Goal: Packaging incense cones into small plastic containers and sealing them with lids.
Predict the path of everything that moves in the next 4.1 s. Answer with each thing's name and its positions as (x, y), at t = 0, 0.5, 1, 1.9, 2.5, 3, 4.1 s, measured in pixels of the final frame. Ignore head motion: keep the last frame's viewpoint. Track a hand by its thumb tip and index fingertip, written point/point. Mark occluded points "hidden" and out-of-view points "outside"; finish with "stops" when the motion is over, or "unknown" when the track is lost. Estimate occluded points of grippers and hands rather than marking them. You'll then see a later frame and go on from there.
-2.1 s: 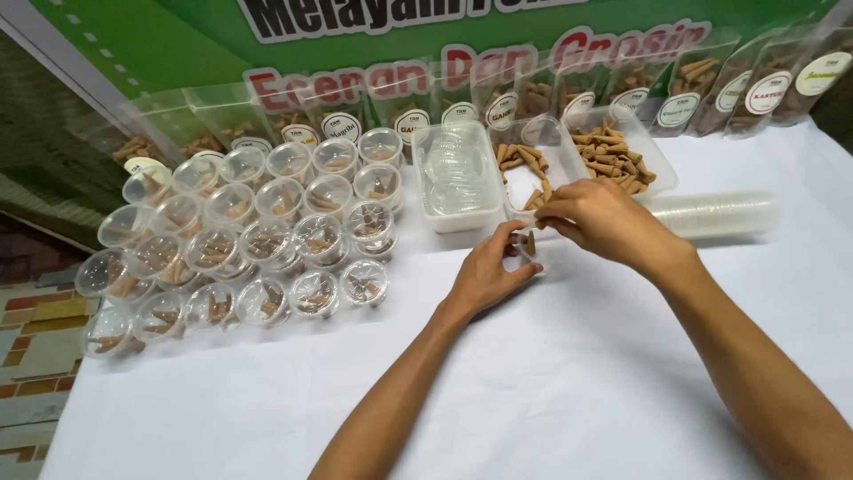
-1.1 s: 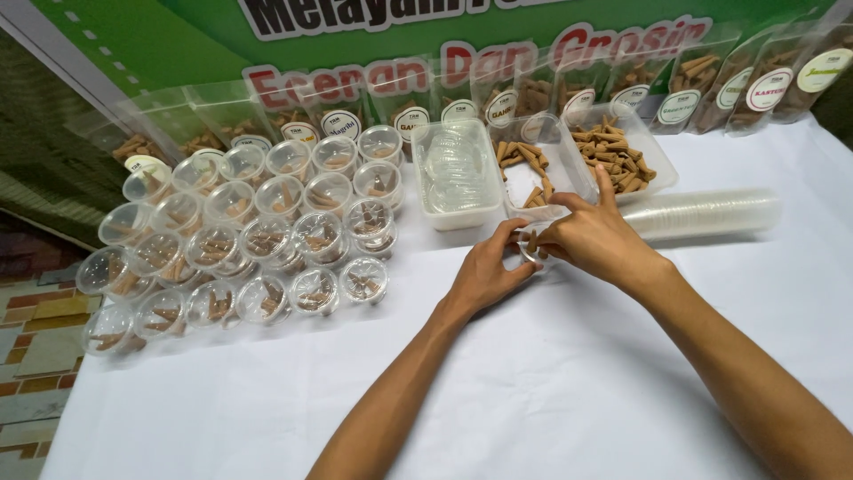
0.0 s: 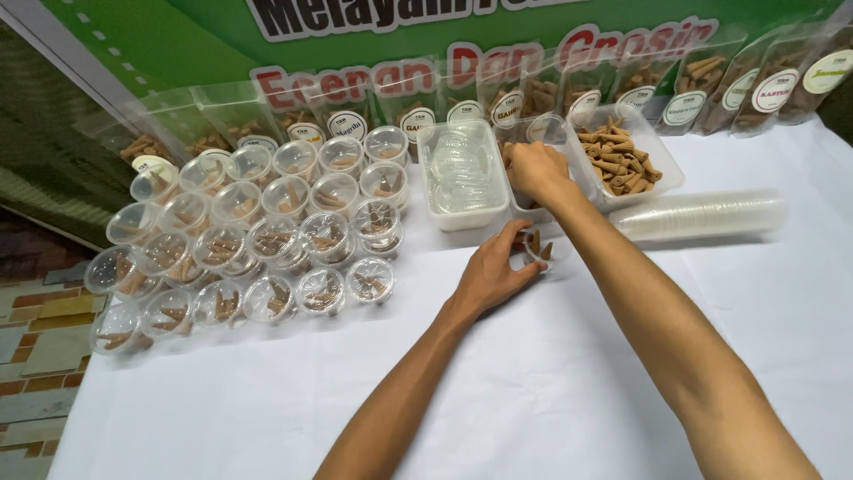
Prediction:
small clear plastic cup: (537, 249) (538, 249) (536, 248) (530, 251) (483, 258) stops
brown incense cone: (508, 160) (529, 189) (545, 252) hidden hidden hidden hidden
left hand: (541, 269)/(531, 225) (541, 266)/(530, 224) (543, 268)/(531, 225) (536, 272)/(530, 228) (486, 273)/(474, 232) stops
right hand: (509, 170)/(507, 169) (535, 202)/(515, 177) (557, 251)/(552, 244) (550, 265)/(544, 254) (492, 171)/(488, 166) (486, 178)/(474, 168) (491, 169)/(491, 166)

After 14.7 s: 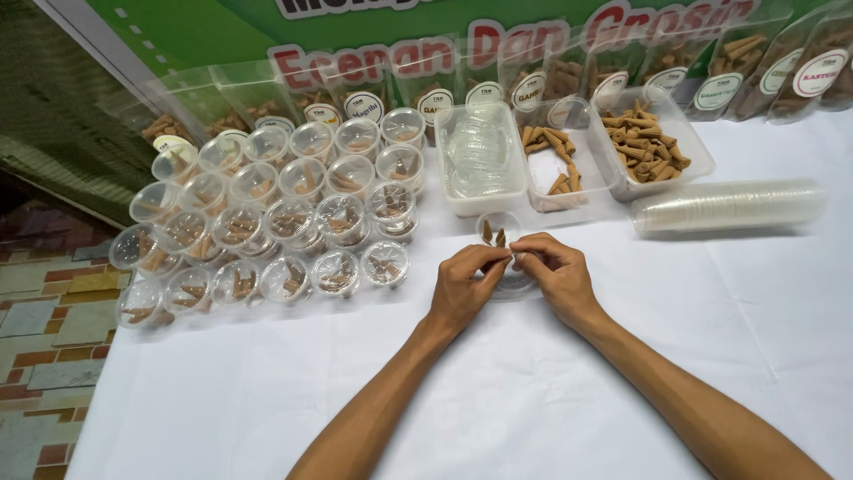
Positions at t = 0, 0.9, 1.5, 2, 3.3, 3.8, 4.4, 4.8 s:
round clear plastic lid: (514, 271) (551, 225) (504, 237) (499, 236) (505, 235) stops
left hand: (506, 260)/(512, 253) (505, 258)/(491, 246) (508, 264)/(492, 235) (504, 263)/(490, 241) (507, 261)/(490, 226) (503, 251)/(486, 219) (497, 251)/(481, 219) (502, 257)/(490, 222)
right hand: (518, 255)/(510, 245) (553, 228)/(553, 210) (516, 254)/(509, 227) (506, 260)/(498, 233) (522, 251)/(524, 211) (510, 260)/(522, 214) (512, 255)/(525, 231) (504, 267)/(515, 224)

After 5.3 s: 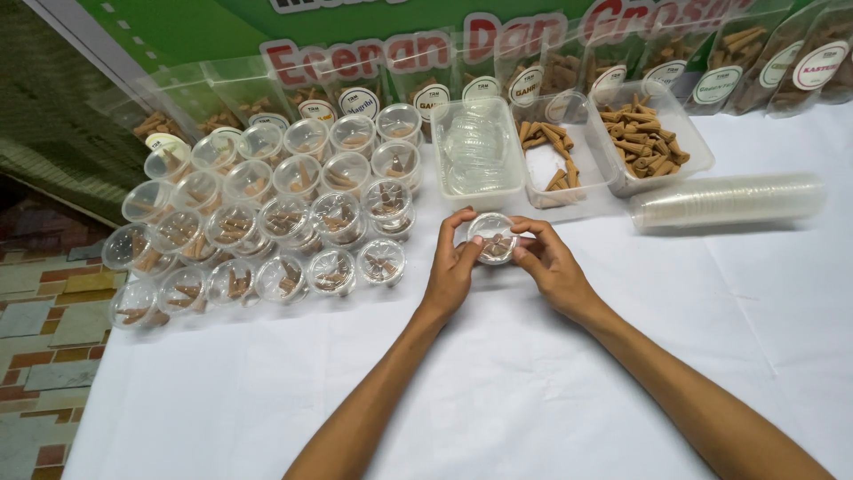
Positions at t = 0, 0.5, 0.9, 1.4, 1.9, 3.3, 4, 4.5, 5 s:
small clear plastic cup: (493, 243) (494, 251) (494, 251) (497, 256) (504, 247) (503, 262) (369, 259) (120, 314) (108, 313)
round clear plastic lid: (493, 237) (494, 247) (494, 247) (497, 253) (504, 243) (503, 260) (366, 258) (113, 312) (99, 308)
left hand: (476, 239)/(475, 214) (478, 237)/(489, 221) (490, 247)/(488, 216) (484, 243)/(490, 228) (499, 254)/(483, 225) (487, 247)/(497, 232) (354, 270)/(342, 226) (96, 322)/(84, 298) (79, 320)/(73, 296)
right hand: (513, 249)/(511, 229) (501, 268)/(506, 231) (495, 272)/(505, 229) (501, 271)/(507, 240) (504, 266)/(516, 230) (501, 282)/(510, 243) (384, 286)/(374, 233) (160, 321)/(123, 295) (143, 315)/(116, 294)

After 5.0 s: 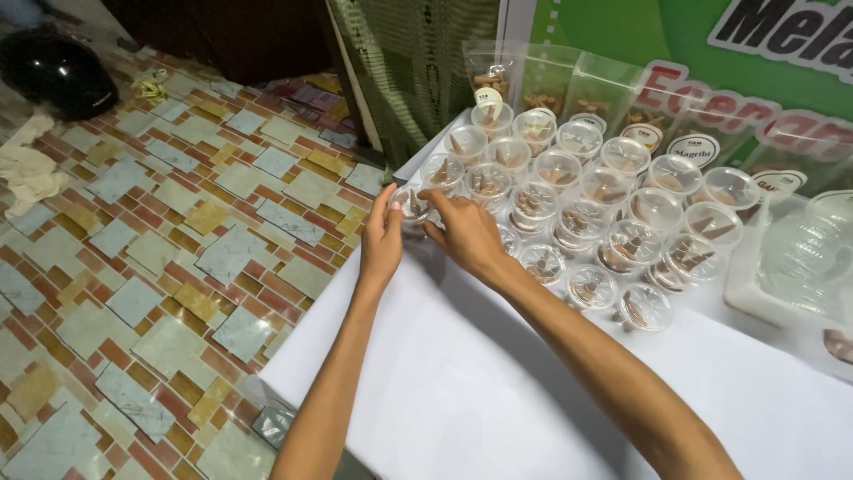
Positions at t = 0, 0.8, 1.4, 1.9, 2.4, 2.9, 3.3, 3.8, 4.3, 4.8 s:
small clear plastic cup: (411, 211) (432, 201) stops
round clear plastic lid: (411, 204) (432, 196) stops
left hand: (396, 205)/(394, 183) (649, 330)/(662, 304) outside outside outside outside outside outside stops
right hand: (426, 225)/(421, 199) (630, 343)/(644, 306) outside outside outside outside outside outside outside outside

